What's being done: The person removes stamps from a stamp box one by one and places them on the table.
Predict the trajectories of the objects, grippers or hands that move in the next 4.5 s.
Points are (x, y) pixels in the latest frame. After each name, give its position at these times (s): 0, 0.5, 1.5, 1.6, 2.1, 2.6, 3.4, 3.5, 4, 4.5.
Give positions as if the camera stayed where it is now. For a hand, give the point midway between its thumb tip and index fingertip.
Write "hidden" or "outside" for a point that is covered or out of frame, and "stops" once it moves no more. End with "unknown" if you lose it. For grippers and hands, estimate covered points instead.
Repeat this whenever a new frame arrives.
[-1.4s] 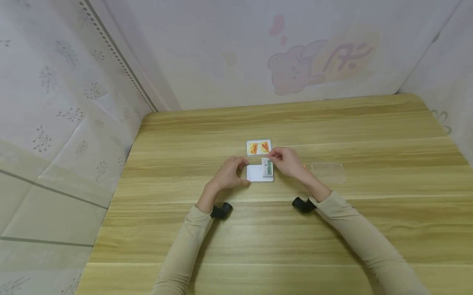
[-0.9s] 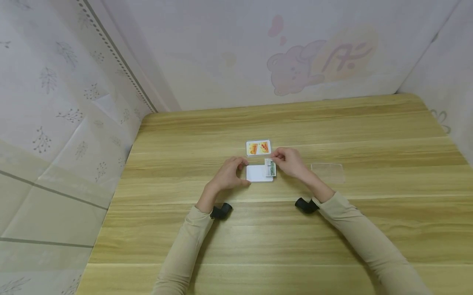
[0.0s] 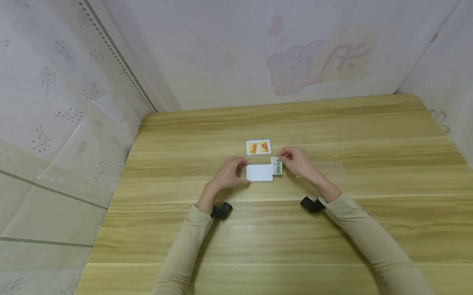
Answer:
green and white stamp: (276, 166) (279, 166) (284, 169) stops
right hand: (273, 158) (276, 158) (281, 162) (281, 162) (282, 164) (282, 165) (287, 156) (288, 155) (292, 154) (298, 155)

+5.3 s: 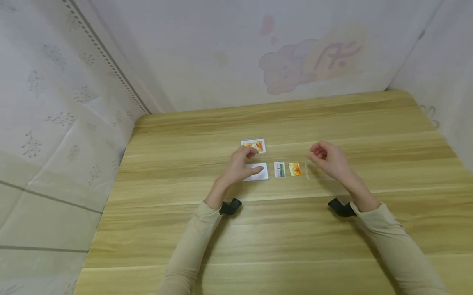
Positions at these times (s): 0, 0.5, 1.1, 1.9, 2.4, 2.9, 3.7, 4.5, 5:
clear plastic box lid: (321, 170) (321, 170) (321, 170) (321, 170) (322, 170) (322, 170) (324, 168) (317, 164) (304, 162)
left hand: (254, 162) (274, 161) (296, 162) (308, 166) (306, 168) (306, 168) (307, 167) (299, 164) (286, 161)
right hand: (306, 155) (316, 158) (326, 161) (333, 167) (331, 171) (331, 171) (332, 170) (326, 166) (313, 162)

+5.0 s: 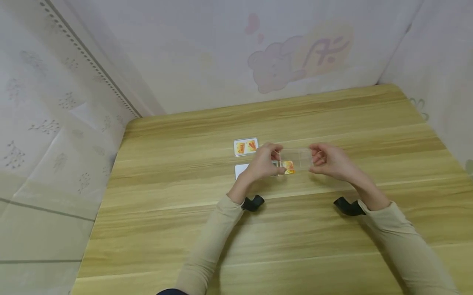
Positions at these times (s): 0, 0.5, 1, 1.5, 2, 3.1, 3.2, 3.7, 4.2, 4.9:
clear plastic box lid: (296, 160) (287, 159) (280, 158) (272, 159) (263, 160) (249, 164) (248, 165) (247, 166) (247, 168) (247, 171)
left hand: (279, 159) (270, 159) (263, 159) (254, 161) (246, 162) (232, 167) (231, 167) (229, 169) (230, 171) (231, 174)
right hand: (305, 160) (297, 159) (289, 158) (280, 159) (272, 160) (258, 164) (257, 164) (254, 166) (254, 169) (254, 173)

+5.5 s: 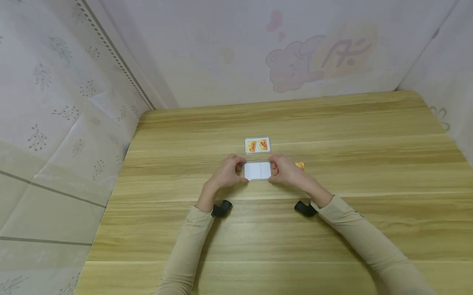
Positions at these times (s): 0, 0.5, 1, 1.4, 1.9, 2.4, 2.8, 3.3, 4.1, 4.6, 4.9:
left hand: (241, 173) (241, 169) (237, 155) (238, 147) (242, 143) stops
right hand: (263, 172) (263, 166) (264, 155) (262, 148) (258, 144) stops

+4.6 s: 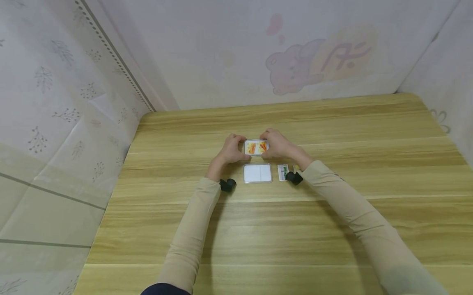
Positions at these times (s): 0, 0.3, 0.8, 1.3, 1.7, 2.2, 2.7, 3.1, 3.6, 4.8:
clear plastic box lid: (256, 147) (256, 148) (256, 147) (256, 147) (258, 147) (264, 146) (272, 145) (280, 144) (289, 143) (310, 144)
right hand: (256, 147) (256, 148) (256, 148) (257, 147) (260, 146) (266, 145) (275, 144) (282, 143) (291, 142) (313, 142)

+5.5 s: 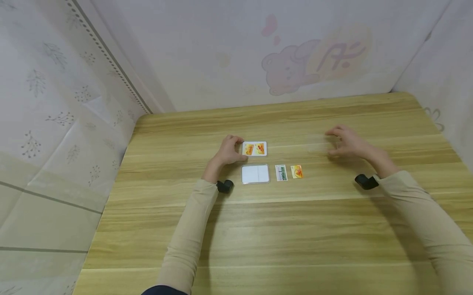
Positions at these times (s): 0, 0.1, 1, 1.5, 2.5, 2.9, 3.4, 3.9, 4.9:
right hand: (323, 144) (324, 144) (327, 147) (327, 146) (311, 139) (301, 139) (288, 139) (276, 139) (262, 141)

